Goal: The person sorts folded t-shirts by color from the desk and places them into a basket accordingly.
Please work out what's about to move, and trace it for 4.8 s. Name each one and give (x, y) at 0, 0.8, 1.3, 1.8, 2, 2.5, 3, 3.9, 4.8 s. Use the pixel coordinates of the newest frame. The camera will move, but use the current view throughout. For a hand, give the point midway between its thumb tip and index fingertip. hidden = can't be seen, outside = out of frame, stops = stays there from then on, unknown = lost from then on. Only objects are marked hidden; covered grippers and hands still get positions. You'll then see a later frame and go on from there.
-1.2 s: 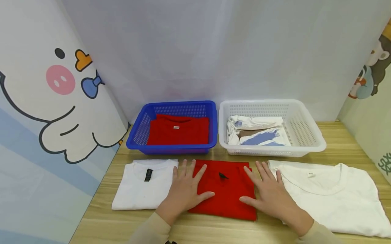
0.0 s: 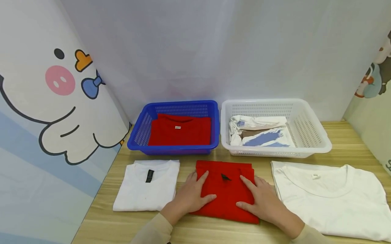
red folded t-shirt with black tag: (225, 190) (225, 193) (226, 193) (226, 188) (225, 183) (214, 160) (194, 128) (178, 124) (178, 128)
left hand: (209, 180) (206, 180) (207, 179) (204, 174) (201, 169) (189, 150) (171, 123) (164, 117) (165, 121)
right hand: (234, 185) (235, 182) (234, 181) (238, 176) (239, 171) (230, 149) (208, 119) (190, 117) (188, 122)

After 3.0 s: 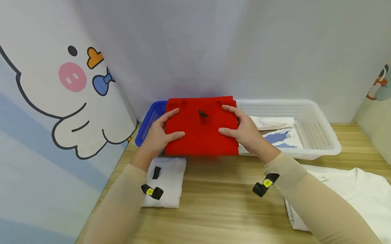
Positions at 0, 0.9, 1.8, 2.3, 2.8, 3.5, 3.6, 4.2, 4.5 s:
red folded t-shirt with black tag: (202, 127) (186, 122) (185, 126) (186, 129) stops
left hand: (180, 121) (171, 115) (172, 119) (174, 121) (173, 119) (166, 117) (165, 119) (166, 152) (192, 166)
right hand: (216, 118) (198, 116) (195, 121) (195, 123) (196, 122) (204, 113) (208, 114) (258, 144) (312, 164)

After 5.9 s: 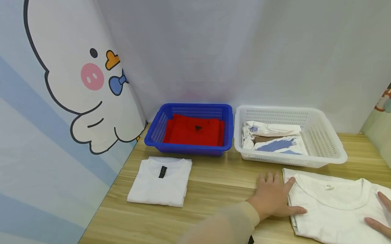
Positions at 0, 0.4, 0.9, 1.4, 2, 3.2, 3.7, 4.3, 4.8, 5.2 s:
large off-white folded t-shirt: (342, 212) (341, 211) (331, 211) (326, 211) (318, 212) (307, 202) (305, 187) (297, 150) (291, 131) (288, 126)
left hand: (292, 188) (293, 190) (285, 191) (283, 191) (280, 191) (262, 178) (255, 164) (253, 133) (254, 117) (253, 113)

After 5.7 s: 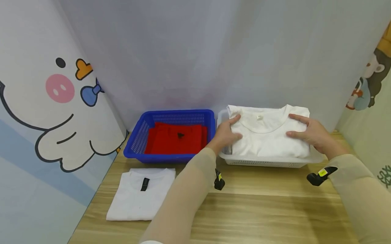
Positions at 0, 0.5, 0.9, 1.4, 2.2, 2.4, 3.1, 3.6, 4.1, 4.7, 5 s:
large off-white folded t-shirt: (267, 134) (265, 135) (265, 137) (262, 140) stops
left hand: (236, 124) (236, 125) (239, 126) (238, 126) (240, 132) (238, 134) unknown
right hand: (279, 124) (276, 125) (274, 126) (274, 128) (278, 129) (282, 131) (282, 158) (258, 174) (213, 182) (175, 186) (164, 186)

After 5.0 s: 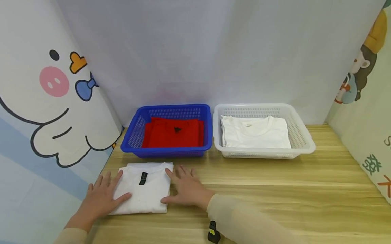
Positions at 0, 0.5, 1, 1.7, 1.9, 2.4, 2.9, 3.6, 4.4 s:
small white folded t-shirt with black tag: (141, 188) (142, 189) (146, 189) (181, 189) (192, 190) (210, 190) (210, 190) (212, 195) (218, 189)
left hand: (128, 178) (133, 179) (138, 180) (170, 179) (179, 179) (195, 179) (191, 181) (195, 184) (197, 177)

